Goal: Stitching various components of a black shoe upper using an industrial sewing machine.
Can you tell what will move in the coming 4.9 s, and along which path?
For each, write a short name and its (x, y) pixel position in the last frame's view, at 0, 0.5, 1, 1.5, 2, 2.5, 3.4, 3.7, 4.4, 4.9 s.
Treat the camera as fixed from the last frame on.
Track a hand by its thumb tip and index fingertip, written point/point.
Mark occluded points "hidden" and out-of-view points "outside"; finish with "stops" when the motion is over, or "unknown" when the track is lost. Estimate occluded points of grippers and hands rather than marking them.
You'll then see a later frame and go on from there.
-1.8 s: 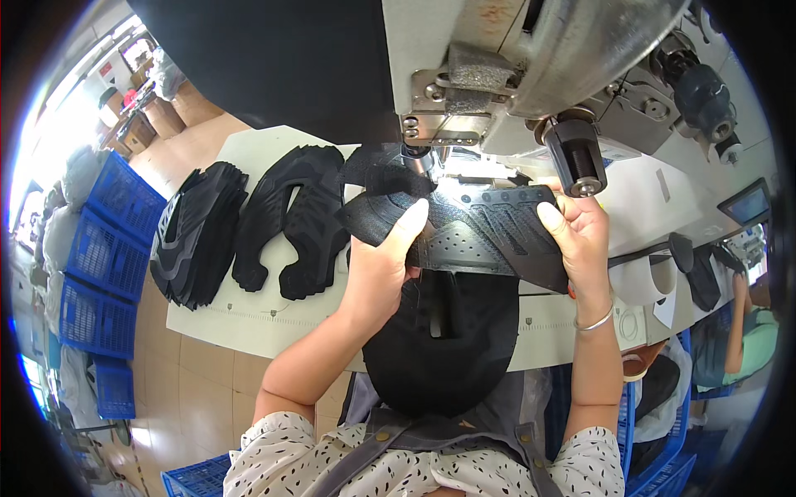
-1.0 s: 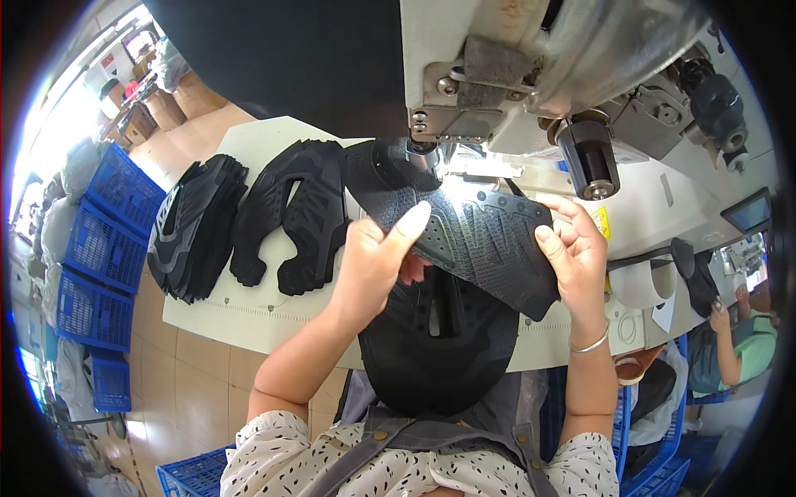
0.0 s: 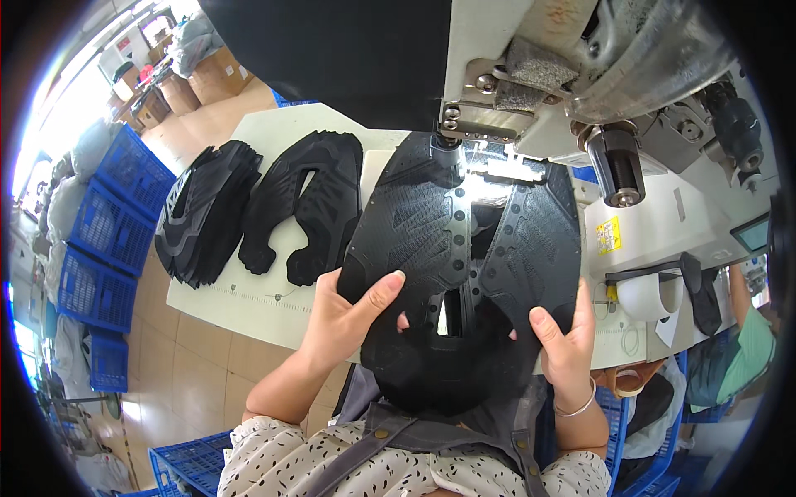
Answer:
black shoe upper: (470, 236) (477, 203) (470, 184) (303, 168) (309, 193) stops
black shoe upper: (448, 354) (448, 354) (448, 354) (448, 354) (448, 354) (428, 312) (466, 276) (473, 254) (479, 247) (485, 216)
left hand: (402, 277)/(410, 280) (402, 219)/(406, 228) (404, 179)/(408, 197) (268, 193)/(264, 196) (259, 198)/(242, 192) (300, 219)/(284, 198) (428, 271)/(454, 240) (434, 242)/(464, 217) (430, 263)/(433, 287) (433, 198)/(445, 208)
right hand: (538, 308)/(550, 265) (558, 249)/(555, 227) (558, 216)/(556, 198) (517, 183)/(509, 172) (515, 251)/(528, 231) (541, 241)/(548, 240) (541, 260)/(520, 243) (552, 254)/(538, 221) (541, 291)/(539, 257) (539, 237)/(535, 217)

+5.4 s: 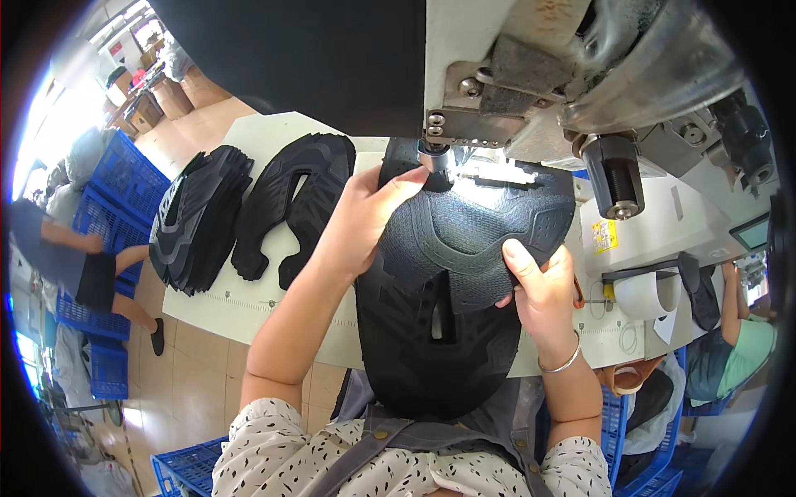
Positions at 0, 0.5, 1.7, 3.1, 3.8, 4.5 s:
black shoe upper: (475, 217) (468, 223) (460, 234) (459, 230) (461, 238) (466, 237)
left hand: (419, 172)/(435, 177) (438, 259)/(444, 268) (430, 225)/(436, 228) (425, 204)/(426, 200) (437, 231)/(442, 265) (384, 254)/(404, 254)
right hand: (510, 246)/(501, 233) (473, 275)/(464, 277) (559, 215)/(554, 184) (554, 214)/(554, 186) (537, 258)/(542, 227) (528, 292)/(532, 254)

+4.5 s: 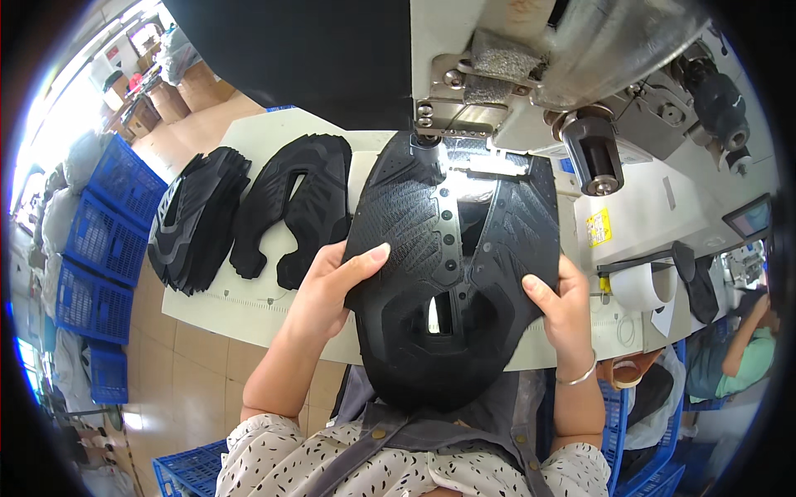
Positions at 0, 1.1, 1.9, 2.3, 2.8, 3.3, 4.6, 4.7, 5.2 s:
black shoe upper: (460, 230) (456, 185) (460, 178) (381, 163) (213, 158) (303, 202) (295, 203) stops
black shoe upper: (435, 348) (435, 348) (435, 348) (435, 348) (435, 348) (435, 348) (435, 348) (443, 300) (447, 295)
orange thread snips: hidden hidden (566, 284) (542, 294) (540, 296) (565, 292) stops
left hand: (380, 246)/(400, 246) (385, 183)/(388, 190) (390, 154)/(391, 155) (388, 105)/(393, 90) (176, 151)/(184, 121) (262, 193)/(257, 189) (400, 311)/(365, 231) (403, 315)/(362, 232) (389, 303)/(353, 253)
right hand: (524, 283)/(527, 246) (552, 207)/(547, 181) (580, 296)/(583, 272) (546, 291)/(551, 272) (546, 299)/(555, 273) (541, 291)/(545, 269) (517, 237)/(519, 223) (519, 232)/(520, 225) (499, 319)/(502, 296)

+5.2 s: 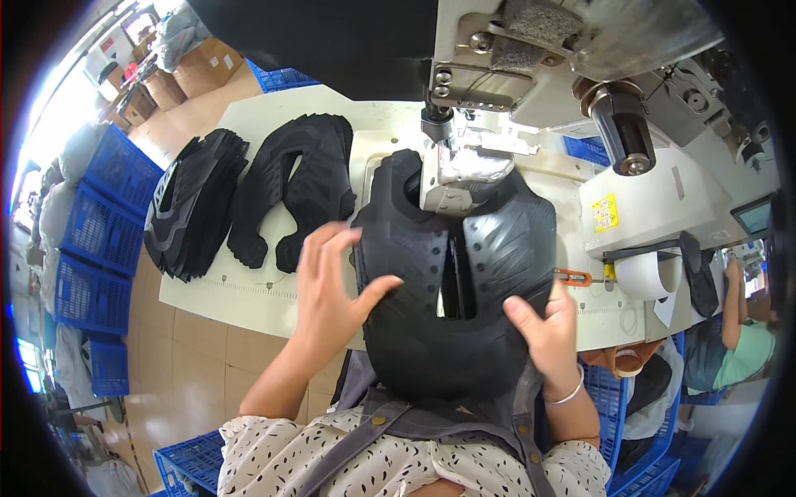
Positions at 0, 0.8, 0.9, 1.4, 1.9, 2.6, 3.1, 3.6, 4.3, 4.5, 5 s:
black shoe upper: (456, 280) (464, 263) (466, 245) (473, 232) (477, 223) (482, 190) (472, 194) (466, 199) (474, 209) (475, 205) (474, 198)
left hand: (392, 287)/(355, 235) (423, 261)/(452, 234) (425, 237)/(454, 212) (435, 224)/(464, 212) (433, 242)/(445, 258) (425, 151)/(437, 149) (419, 190)/(428, 202) (471, 227)/(478, 246) (442, 197)/(437, 198) (443, 193)/(437, 191) (444, 187)/(443, 190)
right hand: (506, 304)/(509, 280) (550, 263)/(547, 229) (548, 245)/(542, 214) (544, 243)/(550, 207) (544, 255)/(542, 225) (532, 191)/(528, 169) (510, 220)/(499, 221) (479, 257)/(464, 266) (553, 193)/(560, 159) (560, 189)/(562, 158) (558, 187)/(554, 157)

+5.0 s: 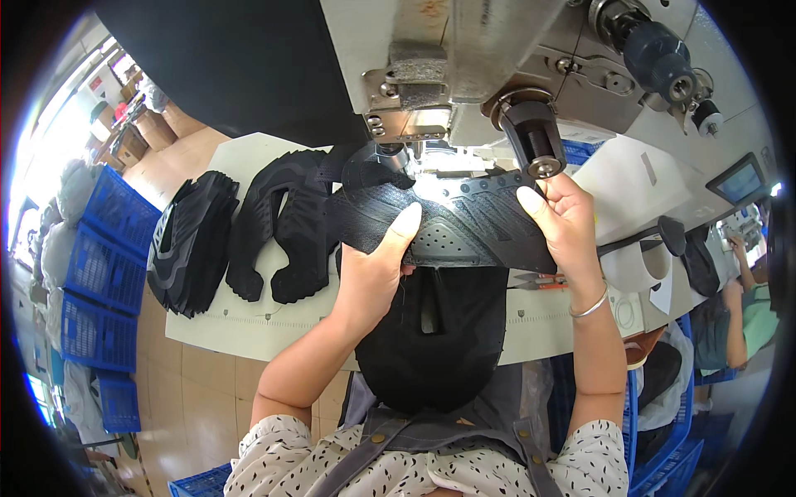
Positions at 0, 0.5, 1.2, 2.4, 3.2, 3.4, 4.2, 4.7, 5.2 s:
black shoe upper: (435, 217) (432, 220) (436, 227) (443, 240) (426, 206) (421, 192) (421, 182) (289, 183) (170, 189)
left hand: (410, 211)/(412, 213) (404, 204)/(405, 201) (397, 204)/(405, 222) (371, 265)/(389, 264) (364, 230)/(378, 254) (363, 213)/(376, 235) (330, 154)/(355, 158) (272, 131)/(286, 116) (143, 226)/(150, 197)
right hand: (523, 194)/(517, 166) (520, 201)/(517, 171) (517, 224)/(517, 194) (536, 231)/(523, 202) (519, 213)/(513, 191) (514, 200)/(508, 178) (514, 194)/(504, 176) (489, 138)/(483, 132) (554, 248)/(549, 230)

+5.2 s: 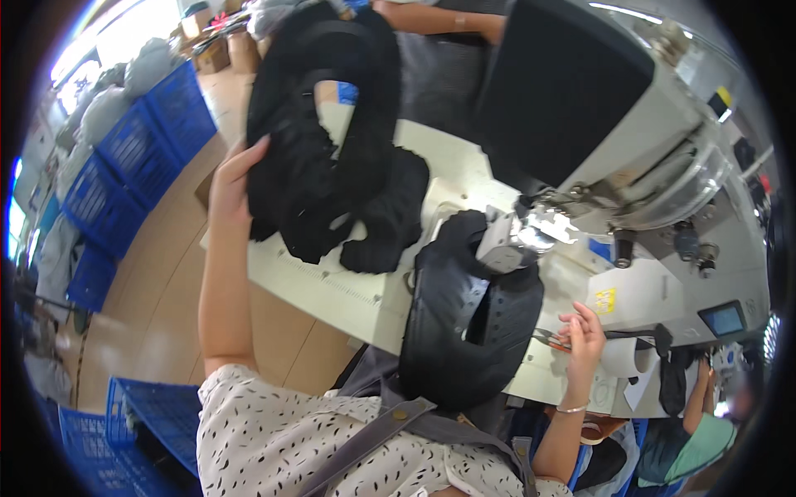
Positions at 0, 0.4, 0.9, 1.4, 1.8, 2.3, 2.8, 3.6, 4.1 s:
black shoe upper: (323, 130) (374, 201) (395, 201) stops
black shoe upper: (470, 313) (470, 313) (470, 313) (470, 313) (470, 313) (487, 314) (494, 310) (500, 291) (507, 284)
left hand: (264, 143)/(278, 121) (342, 185)/(332, 176) (405, 273)/(398, 226) (432, 314)/(436, 263) (445, 308)/(429, 260) (438, 337)/(438, 317) (406, 266)/(445, 299) (479, 279)/(499, 270) (491, 279)/(512, 268)
right hand: (573, 318)/(574, 303) (543, 344)/(542, 332) (505, 347)/(530, 328) (490, 354)/(528, 333) (492, 343)/(534, 318) (489, 339)/(513, 321) (523, 325)/(520, 293) (544, 324)/(554, 292) (549, 324)/(562, 297)

